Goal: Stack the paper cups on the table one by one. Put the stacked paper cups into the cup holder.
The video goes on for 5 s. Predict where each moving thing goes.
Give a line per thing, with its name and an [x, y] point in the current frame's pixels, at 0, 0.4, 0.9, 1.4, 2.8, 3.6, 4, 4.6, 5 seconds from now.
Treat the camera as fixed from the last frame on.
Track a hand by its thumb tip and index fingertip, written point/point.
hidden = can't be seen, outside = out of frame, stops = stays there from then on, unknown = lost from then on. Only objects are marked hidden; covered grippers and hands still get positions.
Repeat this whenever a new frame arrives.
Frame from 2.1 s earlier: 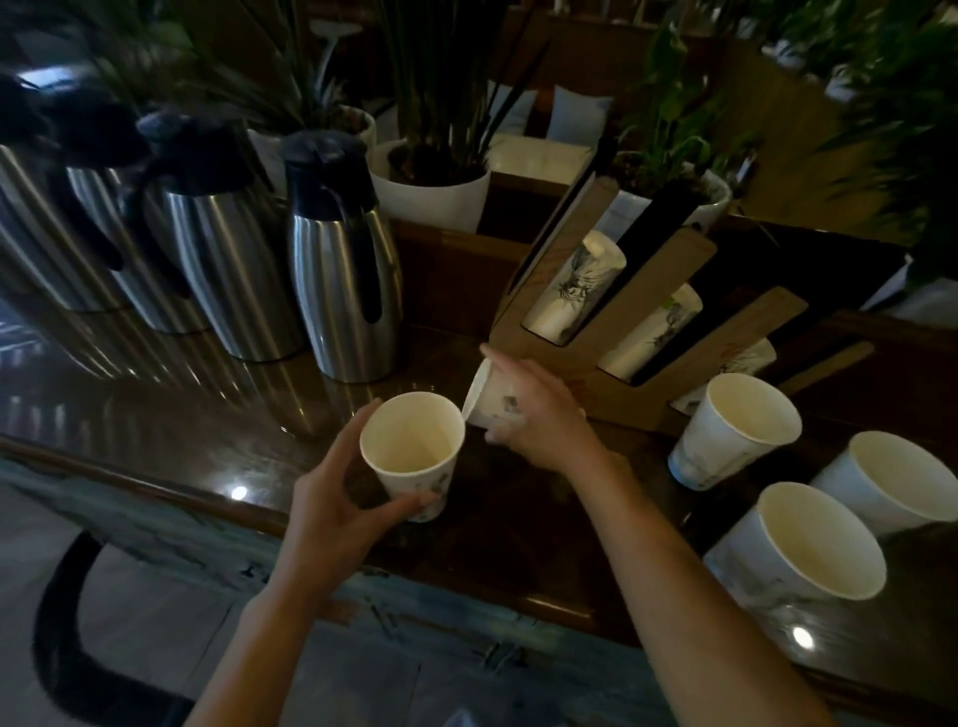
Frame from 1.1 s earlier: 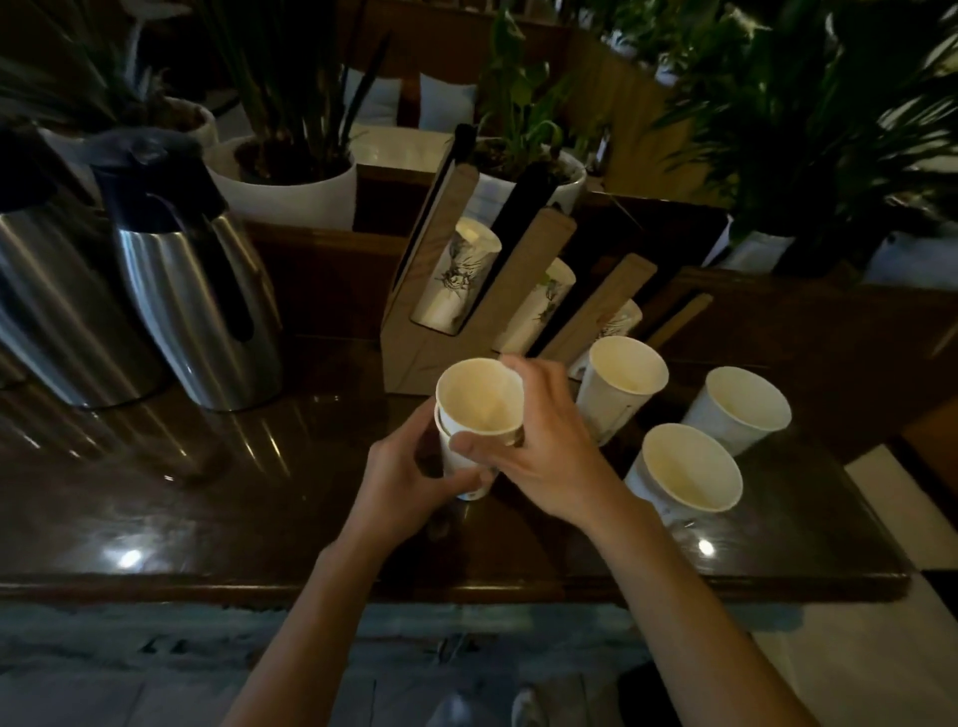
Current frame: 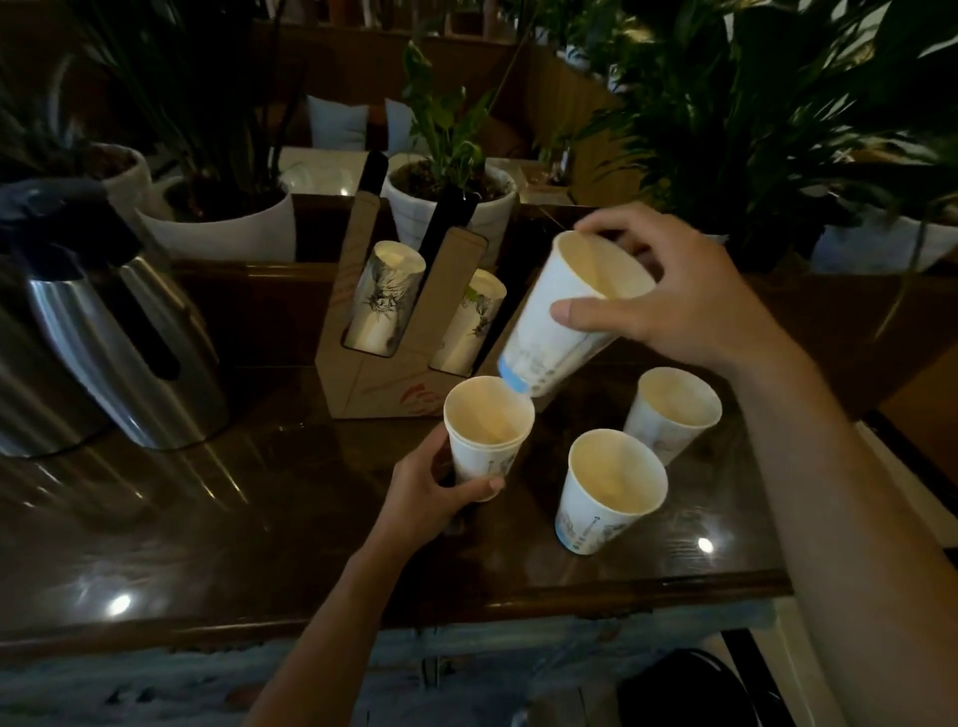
white paper cup with blue base: [484, 465] [488, 469] [490, 463] [500, 463] [500, 467] [500, 464] [502, 465] [472, 329] [583, 234]
white paper cup with blue base: [569, 312] [483, 410] [497, 412] [504, 416] hidden hidden hidden hidden hidden
white paper cup with blue base: [606, 489] [606, 489] [598, 490] [577, 332] [504, 429] hidden hidden hidden hidden
white paper cup with green and blue base: [669, 414] [669, 414] [669, 414] [669, 414] [535, 334] [506, 396] [496, 406] hidden hidden
left hand: [497, 488]/[470, 421] [505, 485]/[486, 428] [507, 483]/[477, 416] [520, 480]/[488, 422] [519, 480]/[487, 427] [524, 478]/[483, 420] [520, 486]/[500, 424] [476, 424]/[428, 330] [450, 298]/[383, 198]
right hand: [560, 308]/[577, 229] [448, 445]/[479, 370] [589, 535]/[561, 408] [591, 346]/[565, 249] [503, 281]/[526, 254] [450, 401]/[510, 369] [458, 433]/[481, 367] [496, 395]/[515, 332] [549, 228]/[609, 216]

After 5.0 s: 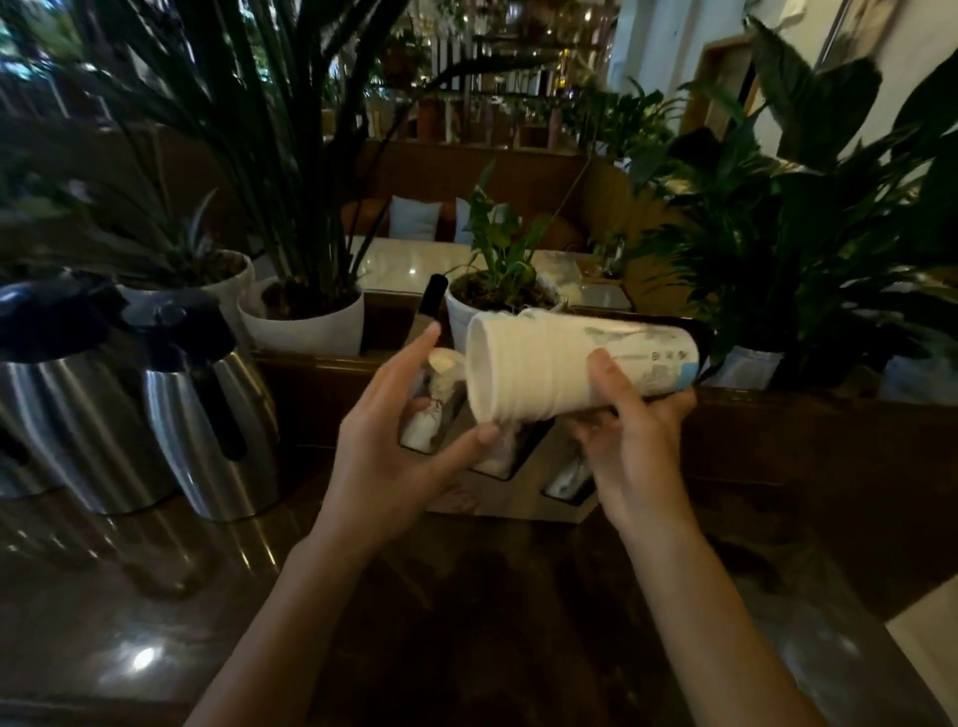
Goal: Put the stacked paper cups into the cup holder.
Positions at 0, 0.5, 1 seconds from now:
white paper cup with blue base: [621, 364] [535, 250] [441, 378]
left hand: [487, 428]/[437, 330] [425, 567]/[411, 511] [426, 566]/[409, 511]
right hand: [585, 365]/[647, 348] [491, 282]/[572, 220] [437, 358]/[463, 329]

